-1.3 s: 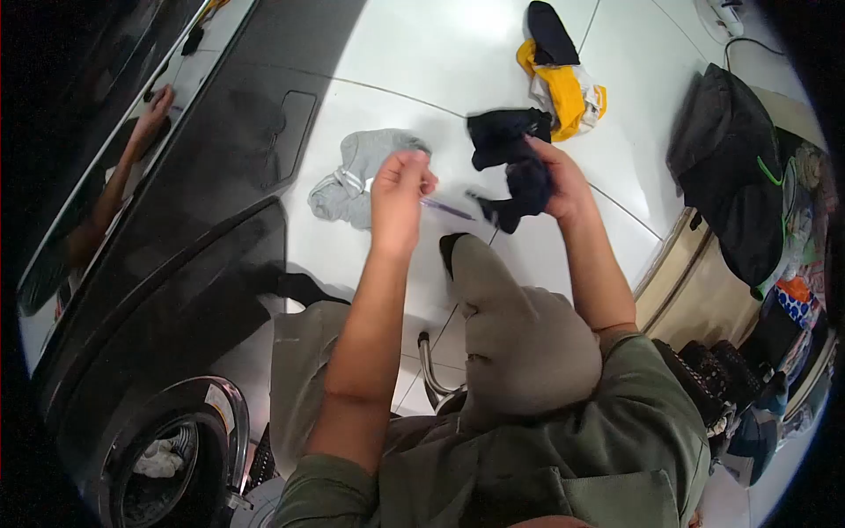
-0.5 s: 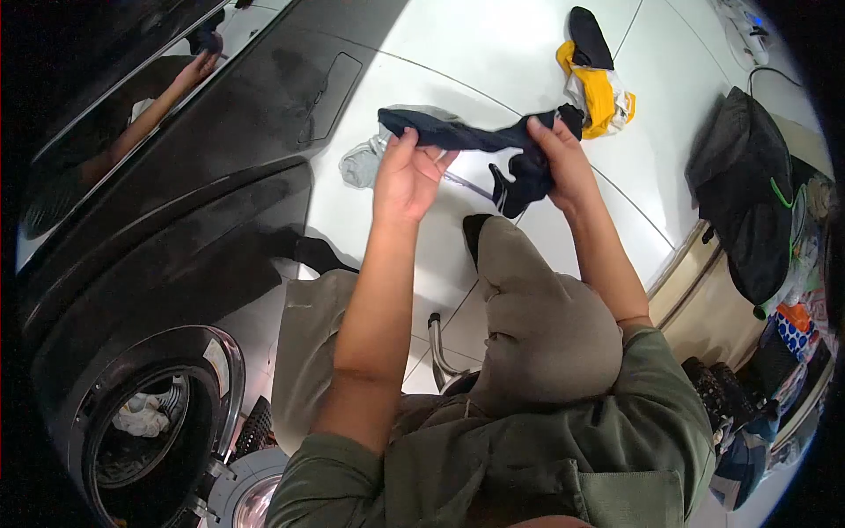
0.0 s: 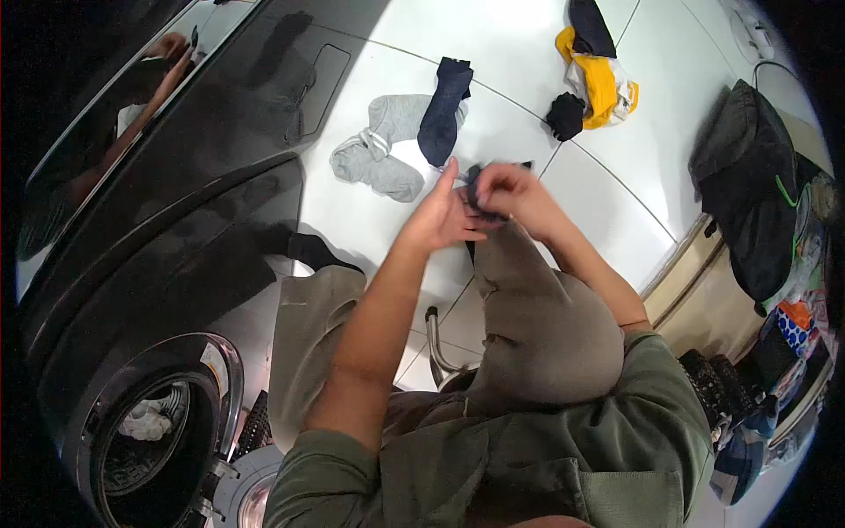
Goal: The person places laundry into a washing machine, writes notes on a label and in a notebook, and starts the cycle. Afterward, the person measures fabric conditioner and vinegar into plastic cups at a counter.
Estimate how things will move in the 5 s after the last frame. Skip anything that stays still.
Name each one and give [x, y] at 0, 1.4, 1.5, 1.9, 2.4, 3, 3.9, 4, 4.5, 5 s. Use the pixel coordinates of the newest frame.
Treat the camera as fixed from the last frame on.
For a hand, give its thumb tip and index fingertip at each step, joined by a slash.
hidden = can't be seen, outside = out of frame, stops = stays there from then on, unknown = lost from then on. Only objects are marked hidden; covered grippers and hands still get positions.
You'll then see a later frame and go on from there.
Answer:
navy sock with white stripes: [485, 193] [454, 81] [454, 81] [454, 81] [454, 81] [454, 81] [454, 81] [454, 81] [390, 97] [346, 154]
dark sock with white stripes: [565, 116] [376, 152] [367, 151] [419, 112] [399, 102] [399, 102] [399, 102] [399, 102] [381, 148] [333, 168]
dark sock with white stripes: [590, 26] [590, 26] [590, 26] [553, 11] [431, 136] [431, 136] [431, 136] [431, 136] [395, 171] [371, 196]
yellow sock with white stripes: [601, 90] [601, 90] [601, 90] [601, 90] [592, 76] [495, 168] [387, 171] [389, 169] [373, 176] [362, 233]
yellow sock with white stripes: [565, 44] [565, 44] [565, 44] [565, 44] [565, 44] [596, 34] [349, 120] [353, 114] [344, 105] [313, 185]
white sock: [576, 79] [576, 79] [576, 79] [576, 79] [576, 79] [576, 79] [576, 79] [576, 79] [474, 91] [493, 106]
white sock: [625, 92] [625, 92] [625, 92] [625, 92] [625, 92] [625, 92] [571, 53] [567, 65] [488, 73] [480, 75]
left hand: [477, 186]/[486, 192] [322, 126]/[338, 116] [343, 119]/[347, 114] [421, 86]/[408, 78] [420, 124]/[393, 106] [476, 133]/[483, 129] [362, 128]/[351, 123] [387, 123]/[343, 124] [370, 127]/[357, 113] [334, 185]/[335, 188]
right hand: [483, 205]/[483, 197] [513, 169]/[510, 158] [555, 69]/[557, 62] [548, 32]/[551, 28] [585, 103]/[590, 102] [595, 42]/[605, 39] [570, 84]/[593, 74] [541, 94]/[576, 93] [476, 107]/[489, 99] [502, 113]/[515, 86]

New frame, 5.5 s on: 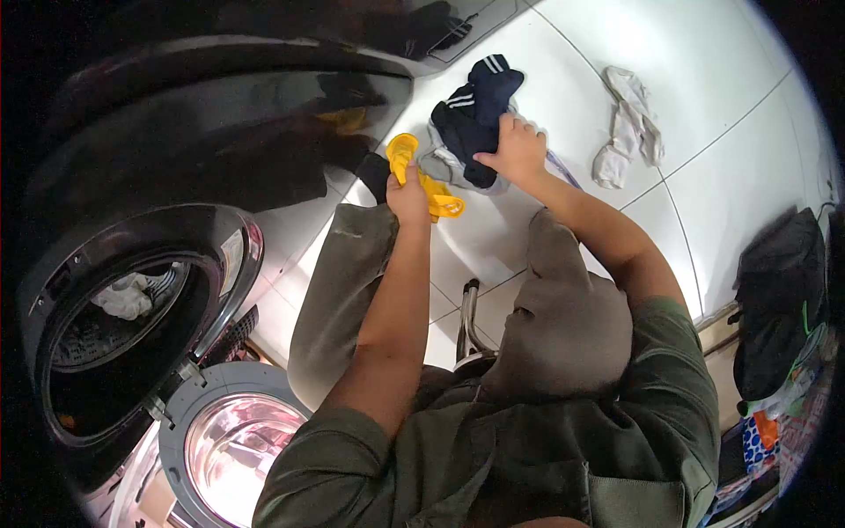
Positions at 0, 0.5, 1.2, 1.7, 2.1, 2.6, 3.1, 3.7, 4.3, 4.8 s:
purple pen: [562, 169] [562, 169] [562, 169] [561, 167] [561, 165] [660, 241] [737, 244] hidden hidden hidden
navy sock with white stripes: [491, 95] [491, 95] [491, 95] [498, 64] [288, 265] hidden hidden hidden hidden hidden
dark sock with white stripes: [456, 121] [490, 123] [537, 128] [467, 104] [323, 265] hidden hidden hidden hidden hidden
dark sock with white stripes: [478, 156] [555, 88] [560, 135] [493, 171] [373, 323] hidden hidden hidden hidden hidden
yellow sock with white stripes: [441, 199] [432, 195] [466, 176] hidden hidden hidden hidden hidden hidden hidden
yellow sock with white stripes: [401, 156] [396, 159] [424, 139] hidden hidden hidden hidden hidden hidden hidden
white sock: [617, 148] [617, 148] [606, 161] [510, 116] [411, 311] hidden hidden hidden hidden hidden
white sock: [638, 108] [638, 108] [635, 109] [528, 92] [361, 269] hidden hidden hidden hidden hidden
left hand: [409, 161]/[410, 162] [397, 169]/[404, 157] [446, 140]/[431, 142] [494, 110]/[489, 104] [350, 268]/[345, 241] unknown
right hand: [480, 152]/[503, 119] [546, 113]/[546, 90] [589, 124]/[594, 102] [512, 152]/[497, 133] [567, 179]/[570, 179] [644, 243]/[642, 248] [774, 243]/[708, 218] unknown

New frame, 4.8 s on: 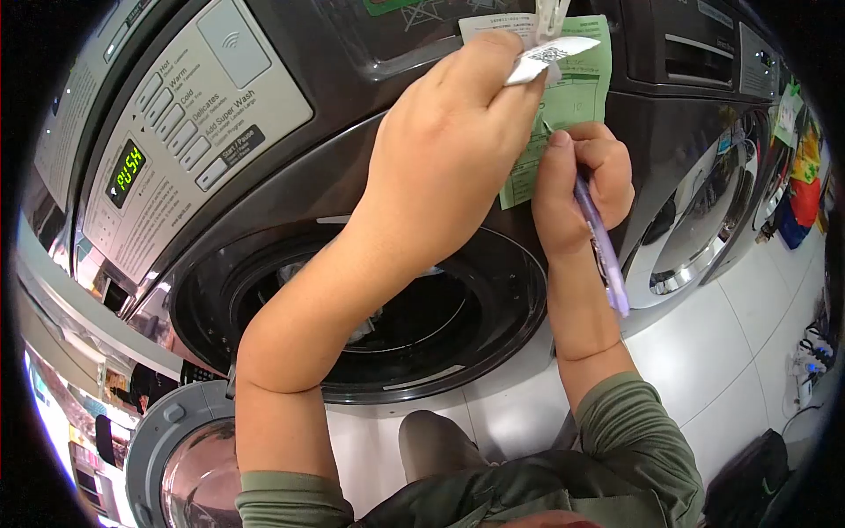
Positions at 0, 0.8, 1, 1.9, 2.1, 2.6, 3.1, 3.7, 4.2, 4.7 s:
purple pen: [593, 224] [597, 232] [592, 232] [641, 210] [684, 263] [603, 259] [582, 248] [585, 250] [684, 395] hidden
white receipt with red writing: [526, 50] [521, 50] [519, 53] [511, 63] [506, 86] [502, 88] [514, 89] [508, 89] [500, 89] [537, 117]
right hand: [553, 133]/[568, 154] [557, 146]/[571, 164] [553, 141]/[565, 166] [608, 133]/[611, 148] [667, 188]/[668, 197] [543, 167]/[565, 181] [534, 158]/[548, 178] [541, 161]/[554, 183] [675, 351]/[672, 349] outside

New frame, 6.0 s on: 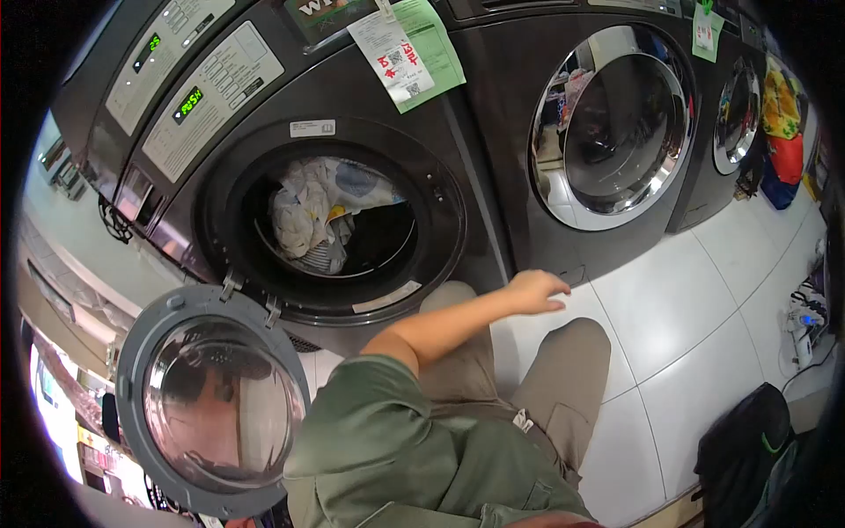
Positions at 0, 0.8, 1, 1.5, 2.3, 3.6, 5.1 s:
purple pen: hidden [583, 294] [556, 337] [555, 354] [552, 362] [559, 357] [564, 349]
left hand: [561, 308]/[567, 293] [518, 322]/[518, 321] [522, 321]/[522, 320] [529, 329]/[521, 322] stops
right hand: [613, 516]/[627, 518] [577, 275]/[558, 281] [547, 321]/[546, 320] [535, 337]/[542, 339] [534, 338]/[539, 343] [541, 334]/[545, 340] [550, 331]/[555, 331]

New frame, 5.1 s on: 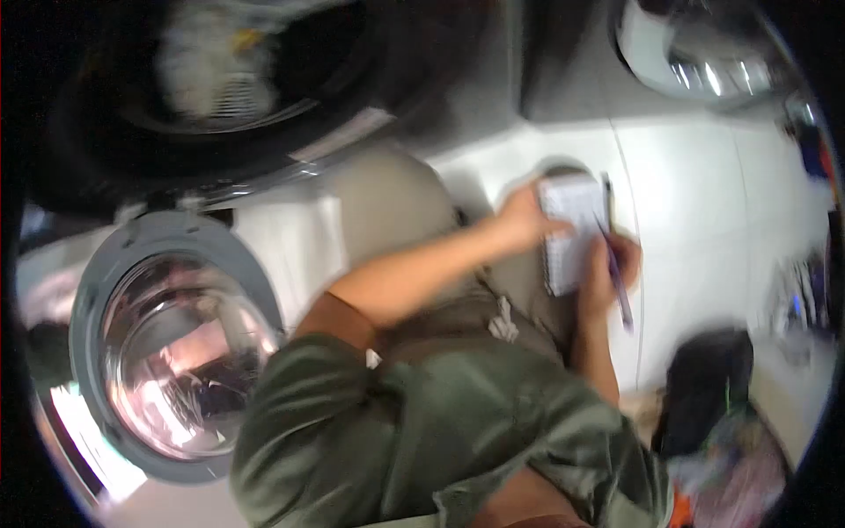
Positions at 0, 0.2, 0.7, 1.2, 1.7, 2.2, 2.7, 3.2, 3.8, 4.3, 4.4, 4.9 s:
purple pen: [615, 275] [613, 272] [617, 279] [617, 278] [617, 280] [626, 276] [619, 286] [619, 283] [630, 282] [629, 278] [635, 276] [673, 366]
small spiral notebook: [576, 231] [577, 230] [578, 231] [583, 237] [585, 239] [580, 228] [581, 228] [580, 228] [580, 229] [580, 227] [580, 227] [650, 316]
right hand: [601, 237]/[608, 240] [602, 236]/[603, 240] [606, 242]/[609, 246] [607, 240]/[609, 243] [607, 243]/[610, 245] [609, 240]/[619, 240] [606, 237]/[610, 253] [607, 236]/[608, 250] [617, 237]/[617, 250] [617, 234]/[617, 246] [621, 234]/[622, 244] [657, 342]/[658, 325]

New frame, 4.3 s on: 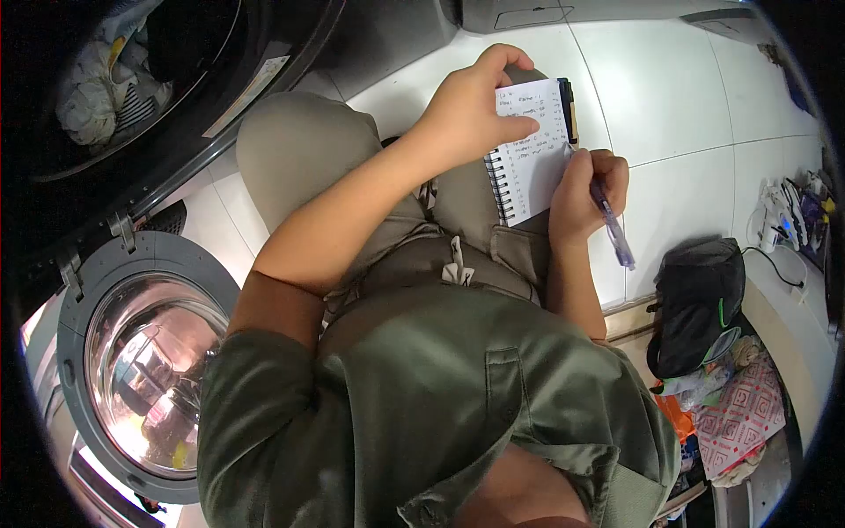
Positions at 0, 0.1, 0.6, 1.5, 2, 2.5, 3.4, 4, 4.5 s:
purple pen: [605, 209] [612, 206] [664, 309] hidden hidden hidden hidden hidden hidden
small spiral notebook: [531, 148] [531, 148] [635, 257] [492, 352] hidden hidden hidden hidden hidden
round washing machine door: [153, 370] [153, 370] hidden hidden [153, 390] [162, 344] [48, 187] hidden hidden
left hand: [528, 126]/[524, 69] [528, 126]/[524, 68] [655, 244]/[681, 188] [682, 64]/[699, 28] [120, 507]/[129, 525] [197, 498]/[189, 479] unknown
right hand: [584, 153]/[585, 169] [590, 152]/[591, 166] [644, 287]/[645, 262] [488, 357]/[478, 352] [660, 186]/[669, 184] [586, 175]/[599, 158] [575, 213]/[564, 198] [537, 208]/[537, 184] unknown

